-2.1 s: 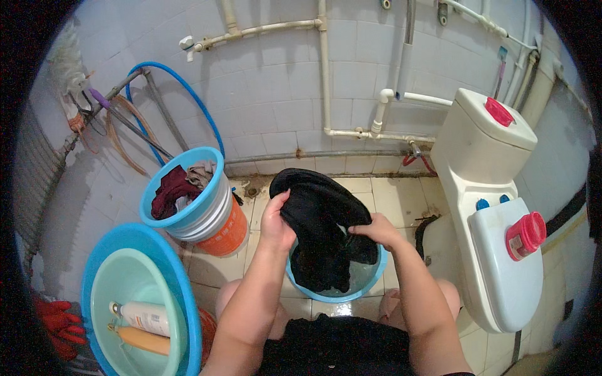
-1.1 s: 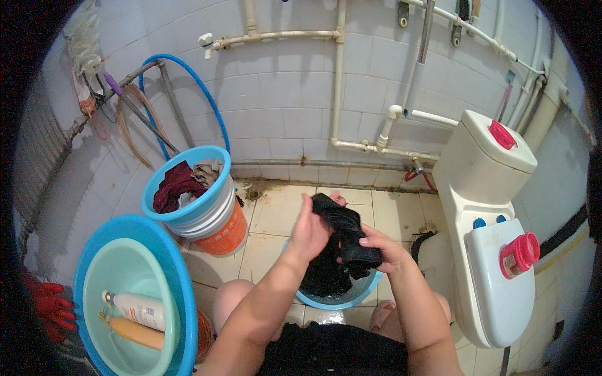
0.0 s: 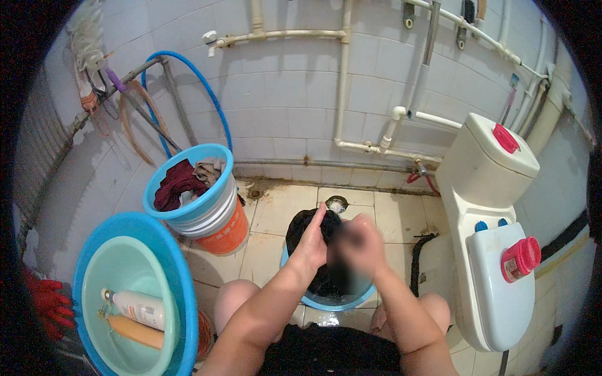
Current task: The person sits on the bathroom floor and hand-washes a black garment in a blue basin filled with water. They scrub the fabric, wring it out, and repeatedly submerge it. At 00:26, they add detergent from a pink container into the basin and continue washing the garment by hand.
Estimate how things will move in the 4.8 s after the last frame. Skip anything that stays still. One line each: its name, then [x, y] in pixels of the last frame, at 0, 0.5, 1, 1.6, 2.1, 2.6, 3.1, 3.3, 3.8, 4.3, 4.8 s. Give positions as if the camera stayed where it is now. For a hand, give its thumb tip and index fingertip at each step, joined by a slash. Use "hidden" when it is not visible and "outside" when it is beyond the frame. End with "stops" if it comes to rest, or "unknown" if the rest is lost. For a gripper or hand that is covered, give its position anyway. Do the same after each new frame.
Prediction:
black garment: [322, 244] [323, 244] [335, 241] [322, 252] [323, 255] [338, 260] [359, 232] [351, 228] [341, 252] [352, 264] [330, 251]
left hand: [321, 204]/[344, 211] [336, 226]/[354, 222] [332, 215]/[339, 204] [349, 235]/[361, 232] [345, 235]/[355, 233] [344, 265]/[349, 266] [327, 236]/[325, 228] [303, 198]/[313, 193] [315, 195]/[325, 207] [343, 225]/[354, 227] [299, 193]/[312, 198]
right hand: [339, 240]/[349, 235] [318, 257]/[325, 254] [356, 223]/[345, 221] [354, 223]/[357, 227] [350, 226]/[353, 226] [337, 260]/[343, 228] [413, 193]/[407, 184] [388, 215]/[392, 192] [368, 217]/[370, 212] [358, 220]/[363, 222] [336, 241]/[337, 227]

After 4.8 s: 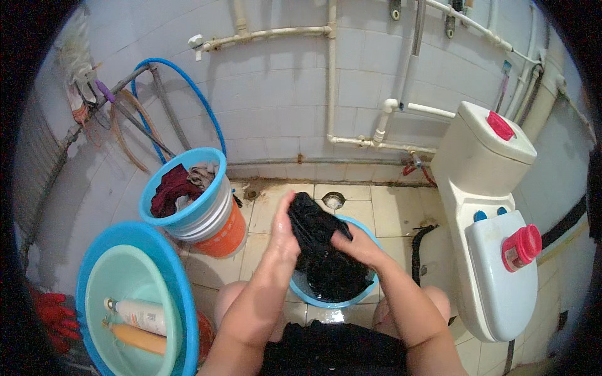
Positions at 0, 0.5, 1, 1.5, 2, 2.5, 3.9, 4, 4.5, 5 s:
black garment: [325, 248] [336, 259] [342, 269] [335, 253] [350, 249] [332, 246] [344, 246] [345, 245] [341, 239] [343, 252]
left hand: [290, 192]/[304, 197] [330, 212]/[339, 219] [334, 215]/[347, 226] [320, 197]/[334, 210] [344, 250]/[342, 233] [326, 211]/[340, 205] [330, 213]/[326, 199] [336, 215]/[338, 205] [322, 202]/[330, 200] [335, 212]/[344, 209]
right hand: [332, 238]/[332, 224] [336, 229]/[344, 222] [335, 224]/[345, 225] [344, 224]/[345, 212] [397, 190]/[386, 190] [310, 258]/[322, 256] [367, 214]/[362, 201] [372, 215]/[366, 199] [376, 207]/[373, 194] [363, 222]/[365, 202]

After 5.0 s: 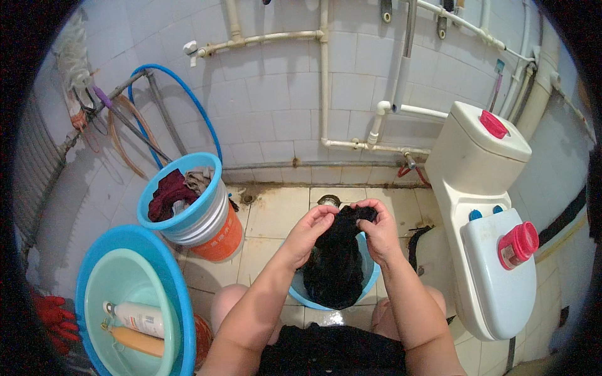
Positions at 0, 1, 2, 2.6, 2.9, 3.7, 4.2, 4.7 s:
black garment: [337, 254] [339, 246] [338, 253] [340, 256] [346, 264] [339, 250] [335, 253] [337, 257]
left hand: [328, 214]/[337, 211] [323, 209]/[324, 204] [313, 210]/[328, 212] [323, 217]/[331, 211] [356, 244]/[354, 216] [321, 212]/[327, 206] [312, 208]/[325, 211] [329, 212]/[336, 219]
right hand: [356, 223]/[359, 203] [382, 216]/[375, 203] [364, 224]/[360, 220] [371, 218]/[367, 211] [363, 222]/[358, 217] [378, 212]/[370, 205] [361, 223]/[359, 215] [368, 212]/[360, 219]

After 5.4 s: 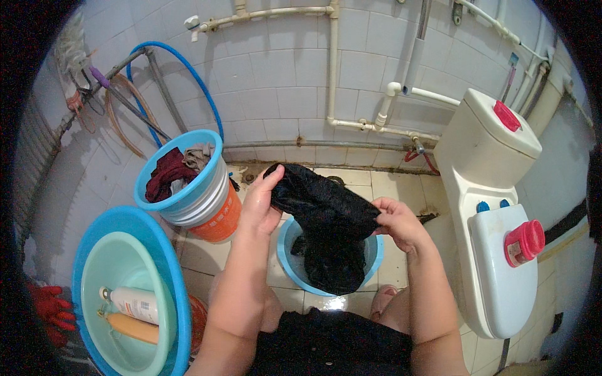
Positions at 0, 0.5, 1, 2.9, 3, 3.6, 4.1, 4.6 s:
black garment: [329, 221] [337, 222] [339, 221] [348, 233] [351, 232] [346, 233] [345, 237] [344, 229]
left hand: [281, 166]/[292, 168] [300, 174]/[312, 175] [297, 178]/[308, 175] [324, 204]/[326, 195] [330, 204]/[333, 194] [314, 208]/[315, 196] [324, 216]/[331, 192] [326, 200]/[329, 189]
right hand: [374, 223]/[367, 211] [398, 190]/[398, 176] [392, 195]/[396, 188] [405, 201]/[406, 189] [408, 201]/[406, 189] [405, 199]/[402, 187] [411, 196]/[407, 186] [395, 197]/[395, 187]

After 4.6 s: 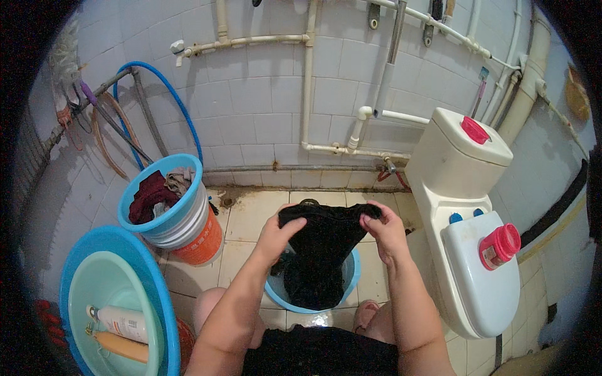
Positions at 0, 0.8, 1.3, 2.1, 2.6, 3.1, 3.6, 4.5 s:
black garment: [320, 248] [313, 272] [308, 271] [313, 258] [326, 252] [323, 272] [323, 273] [297, 268]
pink detergent jar: [499, 246] [499, 246] [499, 246] [499, 246] [499, 246] [499, 246] [499, 251] [450, 213]
left hand: [302, 222]/[304, 212] [306, 221]/[317, 228] [304, 222]/[319, 215] [305, 224]/[323, 218] [309, 224]/[326, 218] [334, 238]/[344, 234] [337, 244]/[336, 243] [282, 216]/[283, 219]
right hand: [367, 216]/[368, 206] [300, 241]/[314, 240] [304, 242]/[311, 218] [312, 234]/[326, 215] [357, 209]/[347, 201] [332, 233]/[333, 216] [482, 225]/[497, 204] [454, 216]/[462, 184]

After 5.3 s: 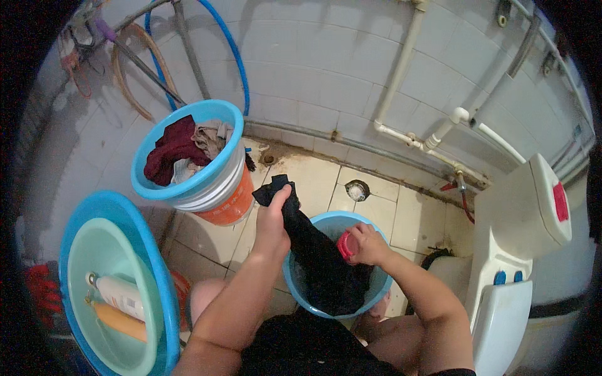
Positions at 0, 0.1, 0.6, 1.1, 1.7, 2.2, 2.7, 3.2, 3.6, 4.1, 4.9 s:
black garment: [318, 256] [319, 258] [329, 275] [330, 277] [281, 279] [275, 281] [266, 305] [265, 311] [266, 310] [250, 317] [252, 313]
pink detergent jar: [351, 245] [346, 246] [346, 239] [346, 239] [346, 239] [274, 244] [246, 245] [93, 258] [105, 273] [102, 267] [99, 271]
small blue wash basin: [338, 265] [338, 265] [338, 265] [337, 264] [283, 268] [274, 276] stops
left hand: [288, 188]/[289, 191] [291, 190]/[291, 193] [294, 263]/[283, 263] [306, 280]/[297, 275] [247, 282]/[246, 284] [246, 287]/[230, 289] [244, 298]/[230, 281] [258, 307]/[240, 285] [259, 301]/[241, 281] [223, 296]/[202, 274] [225, 291]/[211, 267]
right hand: [350, 263]/[345, 231] [346, 263]/[341, 232] [360, 237]/[369, 216] [375, 242]/[374, 240] [319, 237]/[320, 236] [283, 245]/[276, 238] [268, 242]/[254, 236] [117, 253]/[105, 250] [116, 265]/[115, 261] [121, 260]/[107, 257] [116, 268]/[101, 258]

